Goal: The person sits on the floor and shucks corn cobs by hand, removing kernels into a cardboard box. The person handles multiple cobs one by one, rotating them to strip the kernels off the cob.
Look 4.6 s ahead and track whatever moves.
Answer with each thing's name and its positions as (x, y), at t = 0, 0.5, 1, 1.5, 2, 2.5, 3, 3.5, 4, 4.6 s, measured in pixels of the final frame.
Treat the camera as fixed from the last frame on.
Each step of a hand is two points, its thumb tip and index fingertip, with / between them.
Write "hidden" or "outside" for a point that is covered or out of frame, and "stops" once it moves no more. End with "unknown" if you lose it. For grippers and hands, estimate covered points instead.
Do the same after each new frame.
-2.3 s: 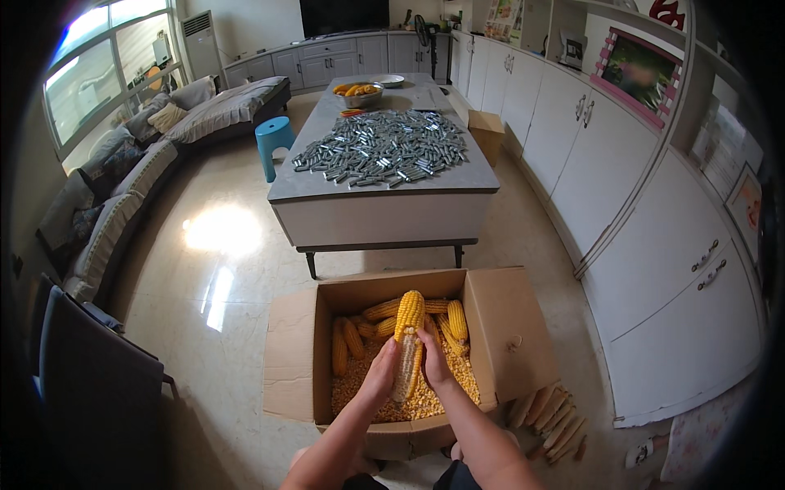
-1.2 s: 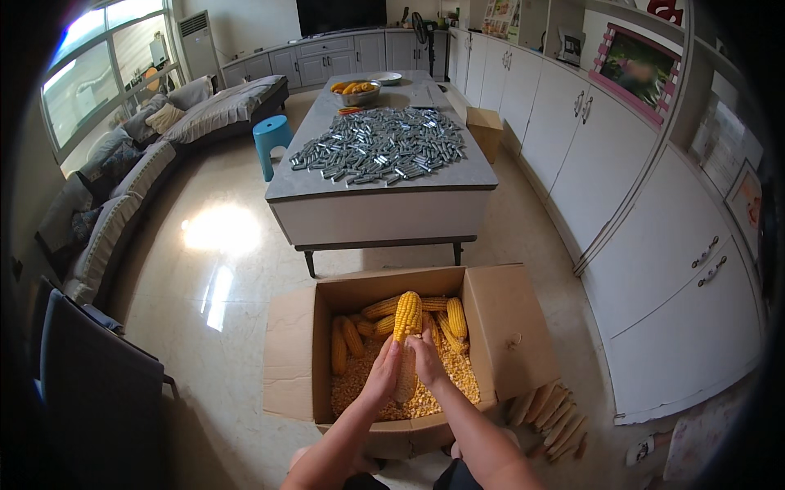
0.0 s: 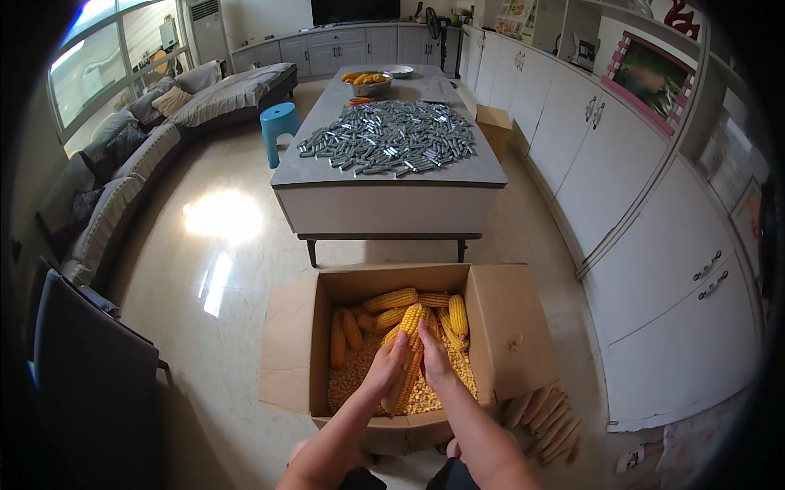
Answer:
partly shelled yellow corn cob: (407, 356) (417, 354) (415, 358) (410, 358) (409, 360) (409, 358) (411, 359) (414, 358) (414, 343) (411, 340)
left hand: (403, 335)/(412, 344) (409, 337)/(422, 333) (422, 345)/(424, 343) (416, 343)/(416, 339) (417, 342)/(417, 336) (414, 339)/(417, 337) (416, 342)/(416, 333) stops
right hand: (423, 323)/(414, 317) (434, 320)/(419, 317) (428, 322)/(419, 318) (423, 323)/(417, 317) (423, 322)/(416, 318) (424, 323)/(417, 318) (424, 323)/(418, 317) (428, 322)/(417, 318) (423, 320)/(440, 303) (420, 325)/(421, 312)

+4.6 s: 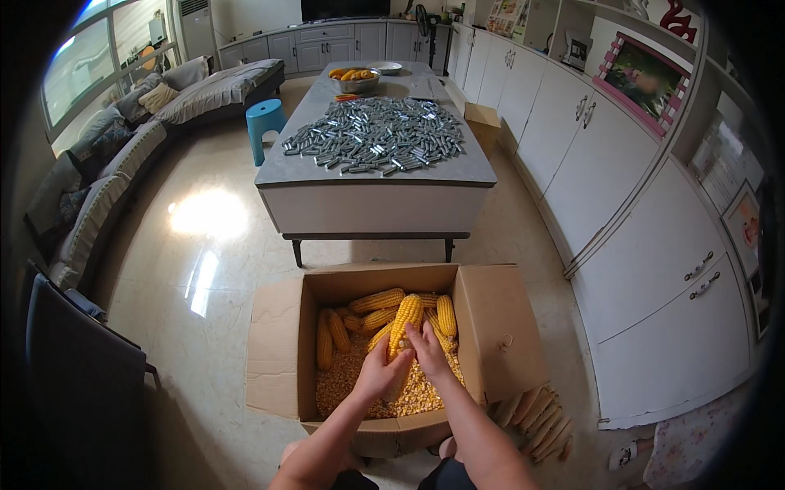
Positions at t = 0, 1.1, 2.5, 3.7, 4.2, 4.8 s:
left hand: (408, 349)/(402, 335) (400, 353)/(378, 322) (405, 354)/(393, 325) (394, 353)/(398, 333) (397, 359)/(401, 345) (396, 360)/(400, 339)
right hand: (411, 328)/(410, 314) (393, 334)/(398, 313) (406, 325)/(403, 313) (409, 323)/(400, 313) (401, 331)/(398, 323) (410, 330)/(395, 329)

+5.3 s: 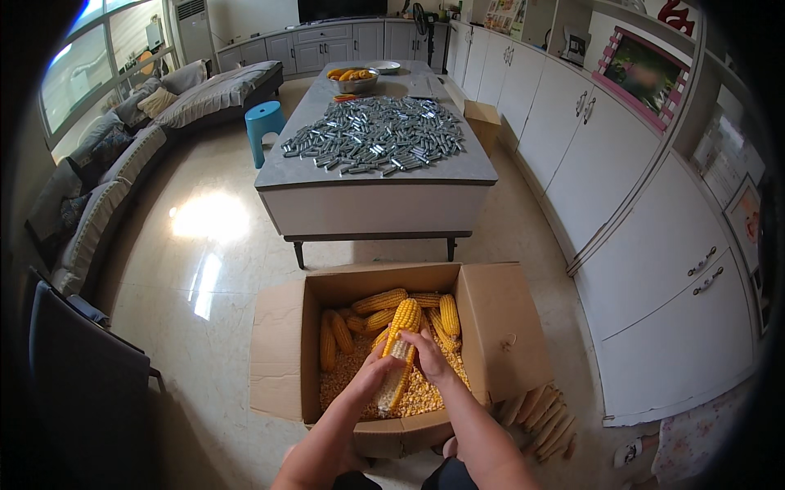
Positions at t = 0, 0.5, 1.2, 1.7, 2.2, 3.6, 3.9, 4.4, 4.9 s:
left hand: (401, 361)/(403, 341) (403, 361)/(399, 338) (403, 360)/(399, 335) (399, 362)/(400, 341) (390, 366)/(401, 360) (409, 342)/(413, 338) (409, 344)/(413, 339) (404, 339)/(412, 349) (379, 330)/(385, 328)
right hand: (407, 332)/(401, 325) (406, 332)/(402, 322) (411, 326)/(402, 317) (407, 329)/(398, 324) (408, 332)/(403, 321) (421, 322)/(413, 319) (426, 322)/(417, 317) (423, 324)/(416, 316) (397, 341)/(392, 336)

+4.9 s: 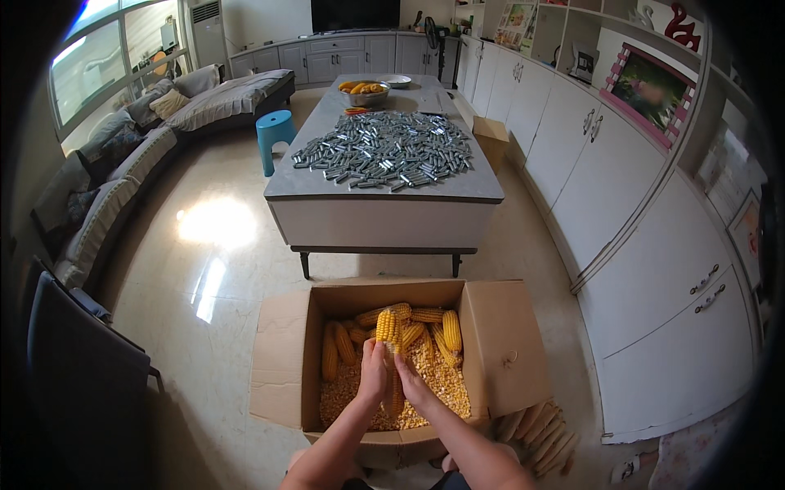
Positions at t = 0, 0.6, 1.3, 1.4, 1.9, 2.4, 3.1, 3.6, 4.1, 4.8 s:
right hand: (399, 354)/(394, 350) (405, 356)/(398, 353) (404, 356)/(394, 353) (404, 356)/(394, 354) (403, 356)/(391, 357) (404, 357)/(395, 367) (396, 371)/(411, 373) (402, 363)/(398, 366) (406, 360)/(398, 354) (403, 370)/(412, 372)

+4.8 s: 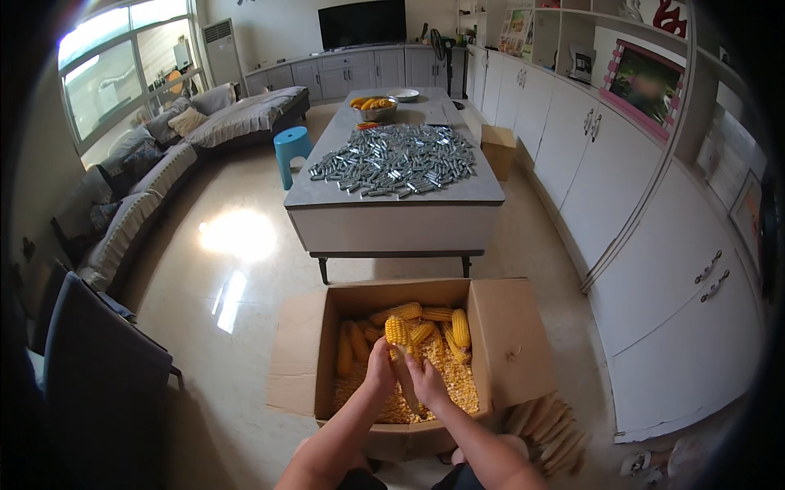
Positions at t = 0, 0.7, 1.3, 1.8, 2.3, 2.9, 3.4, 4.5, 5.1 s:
partly shelled yellow corn cob: (402, 363) (407, 374) (395, 379) (398, 365) (384, 359) (379, 364) (387, 368) (386, 366) (393, 365)
left hand: (392, 345)/(398, 337) (395, 345)/(406, 353) (383, 355)/(391, 355) (388, 346)/(398, 358) (377, 337)/(389, 343) (368, 340)/(387, 347) (373, 342)/(395, 349) (370, 340)/(403, 354) (408, 376)/(406, 364)
right hand: (409, 357)/(420, 362) (418, 364)/(405, 362) (397, 377)/(410, 378) (407, 349)/(388, 357) (397, 342)/(391, 341) (388, 345)/(390, 352) (396, 335)/(388, 329) (404, 341)/(388, 335) (398, 340)/(403, 329)

